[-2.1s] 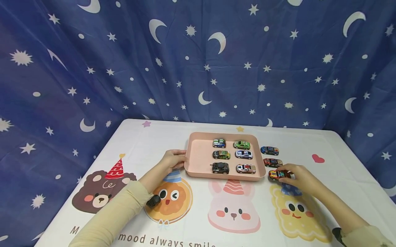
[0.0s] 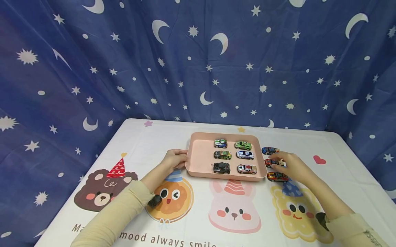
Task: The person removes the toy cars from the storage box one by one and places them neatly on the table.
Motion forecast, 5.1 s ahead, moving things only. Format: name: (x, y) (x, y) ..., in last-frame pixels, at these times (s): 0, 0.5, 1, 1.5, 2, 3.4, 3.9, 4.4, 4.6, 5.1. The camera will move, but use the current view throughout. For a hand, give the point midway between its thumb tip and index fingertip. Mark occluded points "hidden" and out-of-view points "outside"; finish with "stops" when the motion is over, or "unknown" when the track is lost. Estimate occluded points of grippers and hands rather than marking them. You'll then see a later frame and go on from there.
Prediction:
right hand: (269, 163) (264, 156) (255, 146) (243, 143) (230, 139) (222, 146) (223, 144) (223, 141) (223, 140) (226, 140)

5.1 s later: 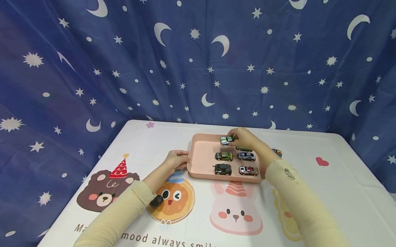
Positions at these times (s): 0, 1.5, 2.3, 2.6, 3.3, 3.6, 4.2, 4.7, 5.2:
white, green and blue toy car: (226, 141) (258, 148) (283, 153) (289, 156) (295, 154) stops
right hand: (228, 141) (260, 149) (285, 156) (290, 156) (296, 155) stops

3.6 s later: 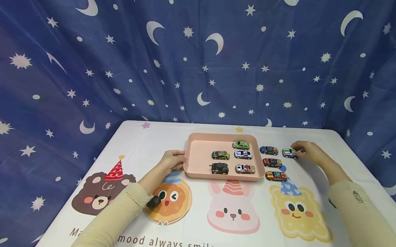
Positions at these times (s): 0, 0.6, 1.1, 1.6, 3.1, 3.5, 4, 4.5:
right hand: (292, 152) (291, 153) (290, 153) (290, 152) (268, 142) (255, 143) (235, 147) (225, 149)

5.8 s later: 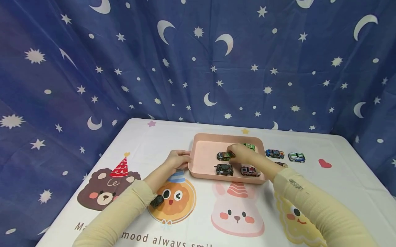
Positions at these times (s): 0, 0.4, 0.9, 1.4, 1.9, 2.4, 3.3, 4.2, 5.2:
green, black and orange toy car: (225, 156) (225, 156) (225, 155) (226, 151) (229, 151) (235, 151) (262, 155) (294, 166) (301, 169)
right hand: (228, 159) (227, 158) (227, 155) (227, 153) (232, 152) (237, 153) (265, 156) (294, 168) (304, 170)

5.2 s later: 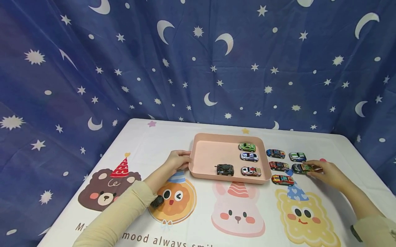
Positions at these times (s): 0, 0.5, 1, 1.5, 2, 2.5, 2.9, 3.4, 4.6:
right hand: (305, 170) (304, 170) (304, 171) (305, 167) (294, 161) (279, 157) (262, 156) (242, 160) (227, 170)

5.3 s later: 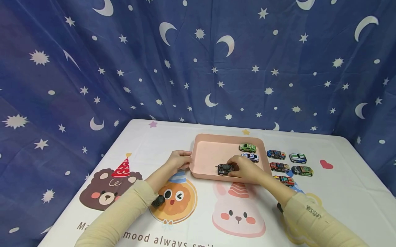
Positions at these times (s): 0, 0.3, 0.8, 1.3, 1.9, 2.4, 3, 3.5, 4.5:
dark green toy tank: (225, 169) (226, 169) (227, 166) (230, 164) (237, 164) (248, 168) (265, 172) (283, 175) (306, 180)
right hand: (227, 170) (227, 169) (228, 167) (231, 165) (239, 165) (251, 168) (268, 172) (285, 175) (308, 180)

